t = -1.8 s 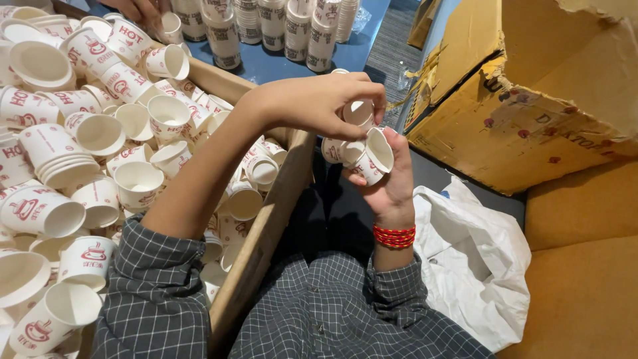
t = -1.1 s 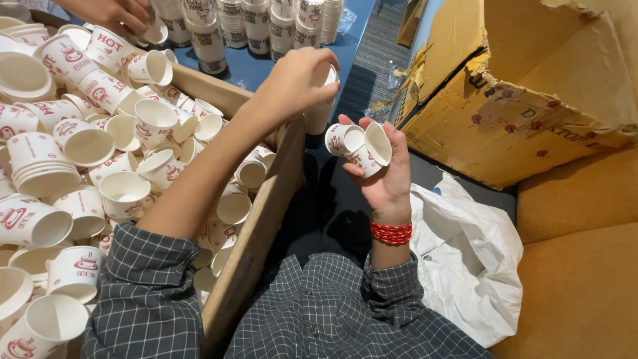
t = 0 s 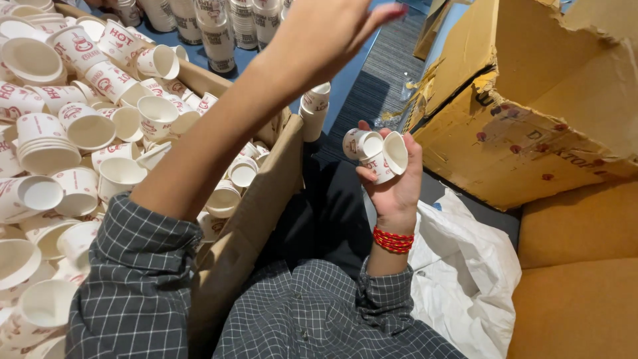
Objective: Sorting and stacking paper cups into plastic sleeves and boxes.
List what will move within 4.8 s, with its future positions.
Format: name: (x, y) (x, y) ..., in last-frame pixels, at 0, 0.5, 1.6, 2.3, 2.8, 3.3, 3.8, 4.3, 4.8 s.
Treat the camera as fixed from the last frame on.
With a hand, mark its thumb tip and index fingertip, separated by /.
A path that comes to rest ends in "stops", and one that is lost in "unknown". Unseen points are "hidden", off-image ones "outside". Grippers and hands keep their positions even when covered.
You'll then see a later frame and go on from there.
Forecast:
white paper cup with red print: (354, 143) (414, 154) (330, 170) (321, 97) (324, 103) (332, 100) hidden hidden hidden
bunch of squashed paper cups: (385, 158) (440, 167) (362, 198) (363, 156) (366, 161) (372, 106) (346, 71) (352, 66) (330, 74)
right hand: (412, 135)/(389, 134) (475, 155)/(452, 148) (372, 184)/(355, 191) (369, 146)/(350, 150) (370, 153)/(358, 157) (360, 119)/(363, 106) (332, 99)/(343, 53) (342, 78)/(339, 68) (339, 47)/(336, 66)

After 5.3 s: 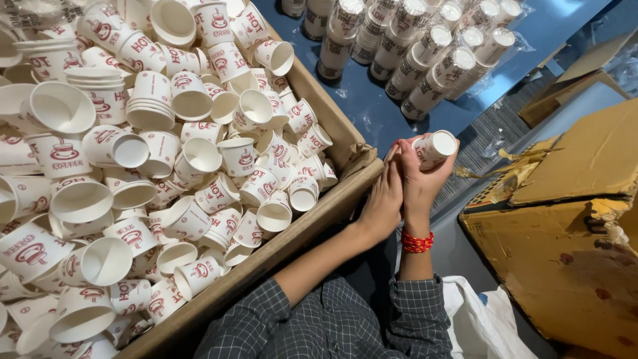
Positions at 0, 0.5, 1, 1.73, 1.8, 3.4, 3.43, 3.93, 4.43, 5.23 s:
bunch of squashed paper cups: (435, 149) (412, 129) stops
left hand: (401, 191)/(398, 153) (347, 232)/(360, 215) (285, 228)/(298, 189) (285, 222)/(294, 179) (287, 217)/(290, 172) (285, 226)/(303, 178) (286, 226)/(304, 177) (296, 226)/(316, 177) (322, 218)/(317, 190) (318, 213)/(316, 185)
right hand: (404, 143)/(427, 139) (367, 164)/(401, 144) (350, 185)/(354, 177) (311, 171)/(320, 158) (314, 175)/(321, 160) (445, 325)/(448, 332) (444, 346)/(448, 352) (457, 353)/outside (438, 312)/(444, 309) (443, 344)/(441, 328)

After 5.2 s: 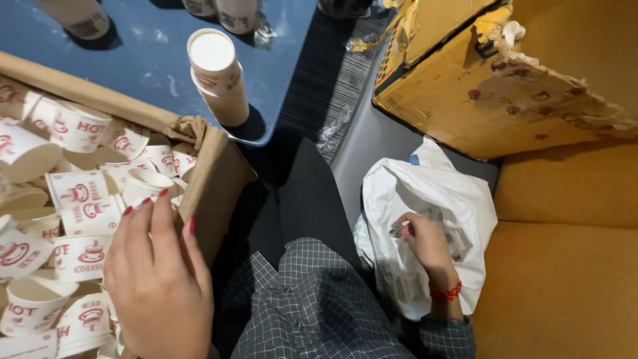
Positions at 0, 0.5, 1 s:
clear plastic sleeve: (407, 228) (342, 178) (315, 193)
left hand: (192, 224)/(165, 195) (333, 221)/(315, 161) (302, 191)/(301, 159)
right hand: (408, 235)/(402, 222) (388, 185)/(391, 158) (313, 203)/(316, 176)

